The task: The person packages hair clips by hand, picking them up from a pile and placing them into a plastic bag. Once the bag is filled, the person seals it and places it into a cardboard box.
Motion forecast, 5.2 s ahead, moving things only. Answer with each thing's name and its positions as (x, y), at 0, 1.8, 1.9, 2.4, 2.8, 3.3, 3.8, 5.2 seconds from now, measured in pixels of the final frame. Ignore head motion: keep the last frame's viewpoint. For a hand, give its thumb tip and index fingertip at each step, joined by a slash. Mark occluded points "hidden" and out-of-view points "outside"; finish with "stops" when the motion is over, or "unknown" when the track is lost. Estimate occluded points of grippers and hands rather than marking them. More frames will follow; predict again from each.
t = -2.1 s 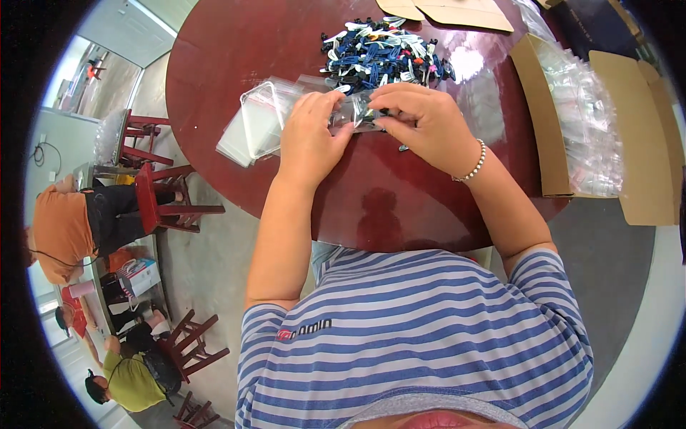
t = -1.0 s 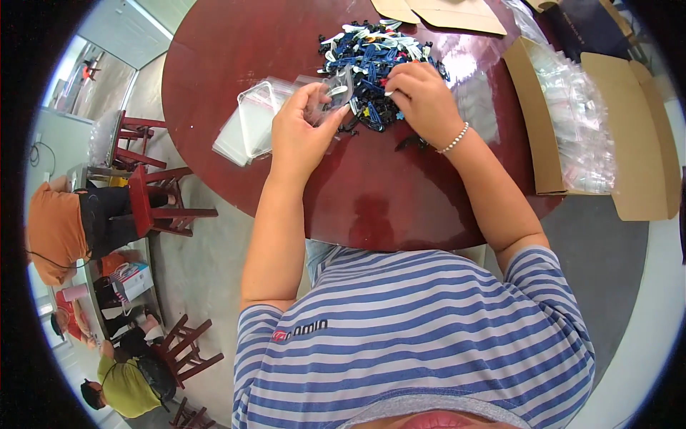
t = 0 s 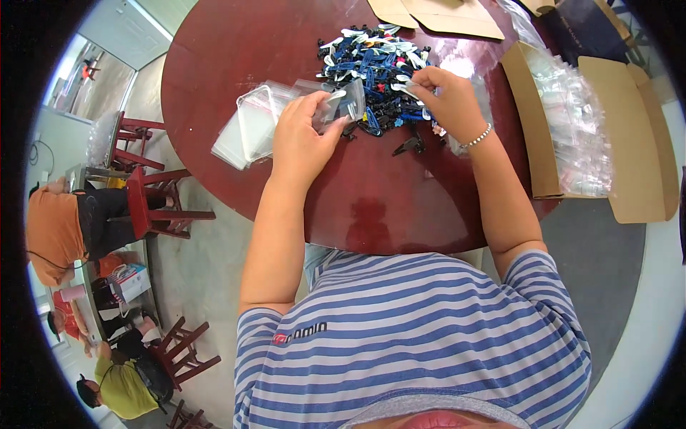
clear plastic bag: (341, 104) (371, 107) (438, 60) (557, 112) (554, 103) hidden hidden hidden
clear plastic bag: hidden hidden hidden (305, 99) (305, 99) (304, 109) (333, 110) (343, 93)
white hair clip: (405, 88) (373, 129) (429, 67) hidden hidden hidden hidden hidden
left hand: (343, 122)/(326, 98) (342, 119)/(370, 126) (347, 122)/(358, 115) (361, 145)/(366, 125) (359, 136)/(363, 120) (257, 88)/(263, 81) (346, 122)/(336, 95) (327, 107)/(331, 104)
right hand: (412, 92)/(415, 87) (392, 102)/(392, 95) (464, 58)/(465, 54) (564, 110)/(568, 114) (558, 109)/(568, 106) (346, 124)/(332, 112) (355, 100)/(354, 97) (362, 83)/(372, 59)

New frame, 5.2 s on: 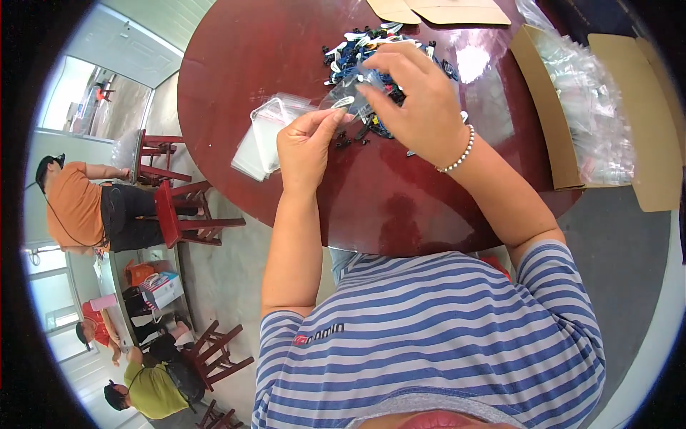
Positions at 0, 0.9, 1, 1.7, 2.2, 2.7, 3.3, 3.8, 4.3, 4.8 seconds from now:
clear plastic bag: (352, 99) (358, 110) (360, 118) (338, 144) (357, 121) (362, 124) (362, 137) (285, 93) (298, 94) (314, 100)
black hair clip: hidden hidden hidden hidden (453, 129) (431, 129) (392, 130) (359, 147) (358, 156) hidden
left hand: (336, 114)/(341, 110) (356, 143)/(351, 101) (361, 151)/(364, 111) (373, 157)/(369, 130) (370, 148)/(363, 129) (370, 147)/(364, 130) (383, 156)/(380, 133) (318, 107)/(314, 98) (325, 110)/(322, 101) (336, 112)/(328, 102)
right hand: (364, 89)/(370, 64) (367, 142)/(359, 135) (360, 159)/(352, 151) (363, 163)/(356, 153) (454, 140)/(450, 121) (435, 152)/(436, 146) (386, 134)/(377, 119) (365, 153)/(357, 141) (360, 170)/(355, 149) (360, 167)/(354, 160)

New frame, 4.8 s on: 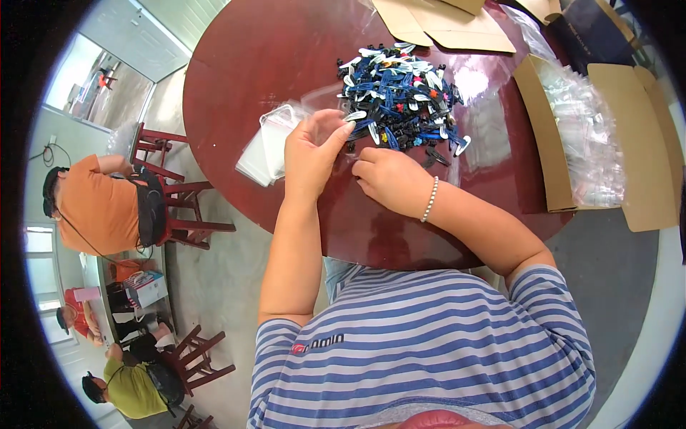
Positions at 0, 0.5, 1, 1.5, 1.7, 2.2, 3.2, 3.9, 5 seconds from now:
clear plastic bag: (325, 110) (368, 142) (299, 101) (331, 108) (344, 117) (372, 144) (539, 81) (557, 97) (558, 90)
black hair clip: hidden hidden (373, 152) (379, 155) (379, 120) hidden hidden hidden hidden
left hand: (347, 124)/(339, 114) (381, 159)/(376, 135) (332, 121)/(329, 111) (356, 131)/(351, 120) (364, 139)/(358, 123) (384, 163)/(384, 141) (376, 161)/(379, 139) (382, 163)/(383, 139) (382, 171)/(384, 147)
right hand: (364, 181)/(358, 173) (385, 136)/(379, 127) (394, 148)/(386, 134) (394, 150)/(386, 145) (399, 126)/(393, 120) (392, 144)/(379, 127) (556, 66)/(557, 67) (562, 90)/(565, 94) (539, 126)/(532, 101)

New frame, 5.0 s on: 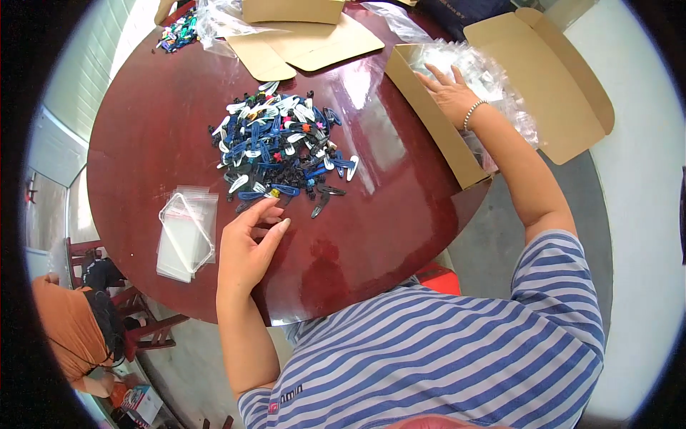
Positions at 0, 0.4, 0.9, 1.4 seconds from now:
left hand: (284, 225)/(277, 201) (278, 220)/(272, 196) (247, 205)/(246, 193) (167, 214)/(168, 205)
right hand: (427, 109)/(413, 88) (432, 106)/(422, 88) (427, 98)/(419, 91) (232, 221)/(220, 210)

